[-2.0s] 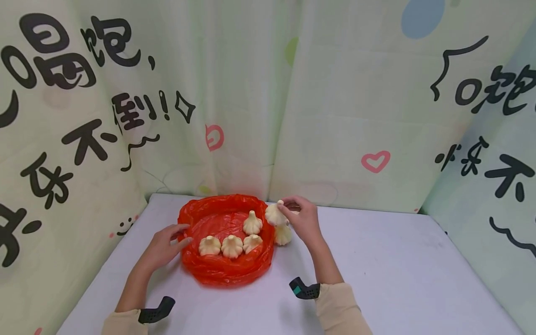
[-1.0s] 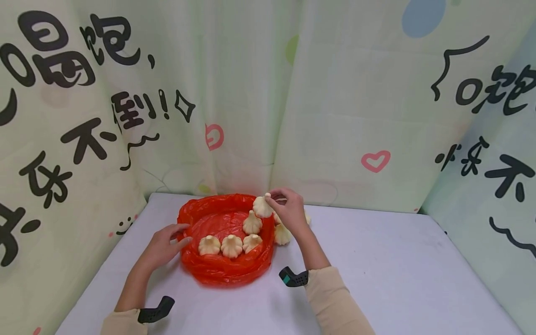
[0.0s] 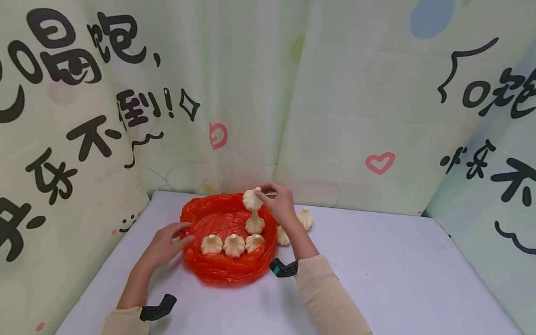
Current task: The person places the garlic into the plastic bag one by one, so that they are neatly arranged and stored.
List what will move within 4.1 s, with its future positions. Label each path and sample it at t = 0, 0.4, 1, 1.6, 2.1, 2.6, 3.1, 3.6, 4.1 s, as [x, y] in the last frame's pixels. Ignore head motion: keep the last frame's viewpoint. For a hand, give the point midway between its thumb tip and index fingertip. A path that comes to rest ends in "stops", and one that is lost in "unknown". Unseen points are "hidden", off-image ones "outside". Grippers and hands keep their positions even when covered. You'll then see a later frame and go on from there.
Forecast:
white garlic bulb: [253, 200] [249, 200] [247, 200] [246, 206] [243, 210] stops
right hand: [264, 190] [260, 191] [257, 191] [254, 197] [251, 200] [249, 204] [253, 201] [261, 198] [273, 200]

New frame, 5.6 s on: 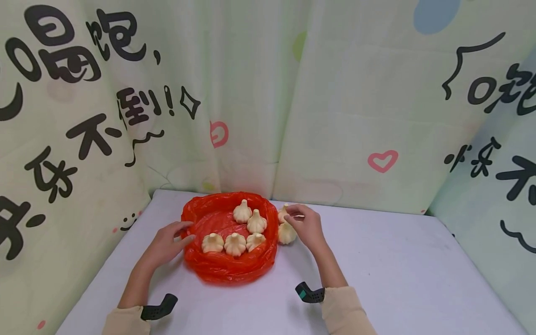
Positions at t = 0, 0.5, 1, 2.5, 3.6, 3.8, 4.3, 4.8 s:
white garlic bulb: [286, 233] [286, 233] [286, 233] [288, 233] [284, 223] [280, 222] [269, 217] [258, 216]
right hand: [292, 212] [293, 219] [293, 222] [297, 221] [295, 214] [291, 212] [278, 208] [266, 205]

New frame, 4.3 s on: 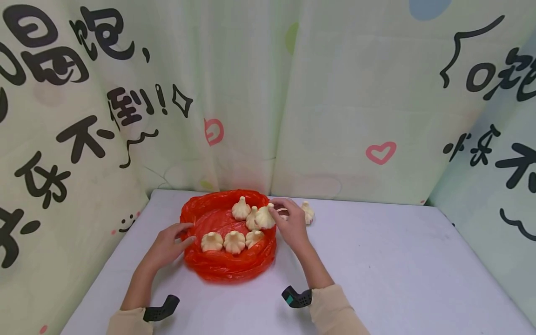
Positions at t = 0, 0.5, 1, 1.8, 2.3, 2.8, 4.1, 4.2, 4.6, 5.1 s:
white garlic bulb: [265, 217] [254, 216] [243, 211] [232, 209] [227, 207] [226, 208] [220, 213] stops
right hand: [276, 205] [264, 202] [254, 200] [241, 197] [237, 196] [235, 197] [229, 201] [229, 200] [230, 199] [234, 196]

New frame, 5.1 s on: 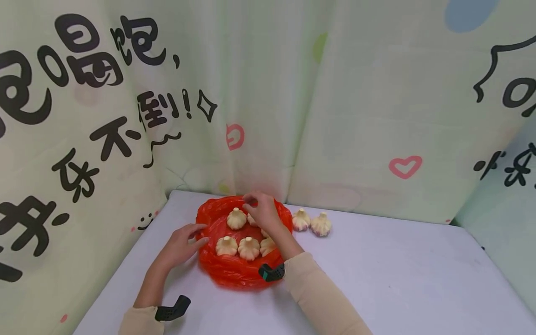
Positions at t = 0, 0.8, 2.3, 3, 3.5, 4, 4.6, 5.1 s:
right hand: [251, 201] [275, 205] [300, 208] [313, 209] [321, 210] [325, 211] [327, 213] [326, 215]

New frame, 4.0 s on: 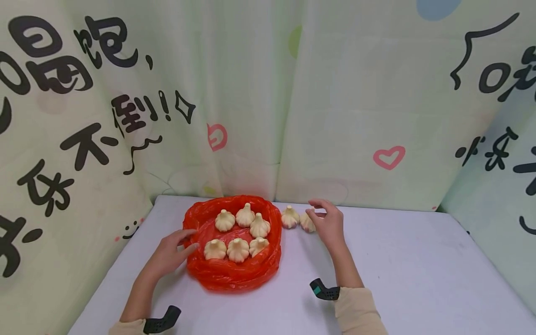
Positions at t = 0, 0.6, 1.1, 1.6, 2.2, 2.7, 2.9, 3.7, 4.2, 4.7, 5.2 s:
white garlic bulb: [307, 221] [307, 221] [307, 221] [308, 223] [307, 223] [304, 223] [301, 222] [287, 220] [271, 219] [255, 220] [243, 222]
right hand: [314, 205] [316, 207] [316, 209] [316, 211] [315, 209] [312, 208] [310, 208] [296, 207] [281, 206] [265, 207] [252, 210]

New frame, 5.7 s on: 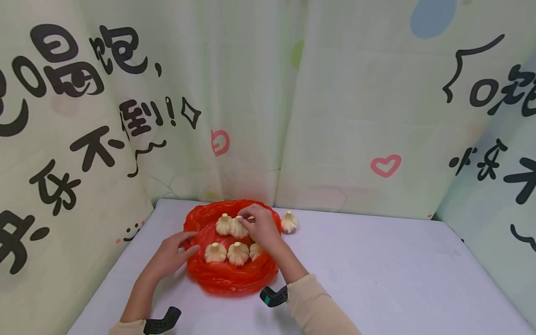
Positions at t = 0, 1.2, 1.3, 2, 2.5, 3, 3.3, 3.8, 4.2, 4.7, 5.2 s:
right hand: [246, 217] [244, 224] [245, 224] [256, 218] [269, 214] [282, 209] [288, 208] [293, 208] stops

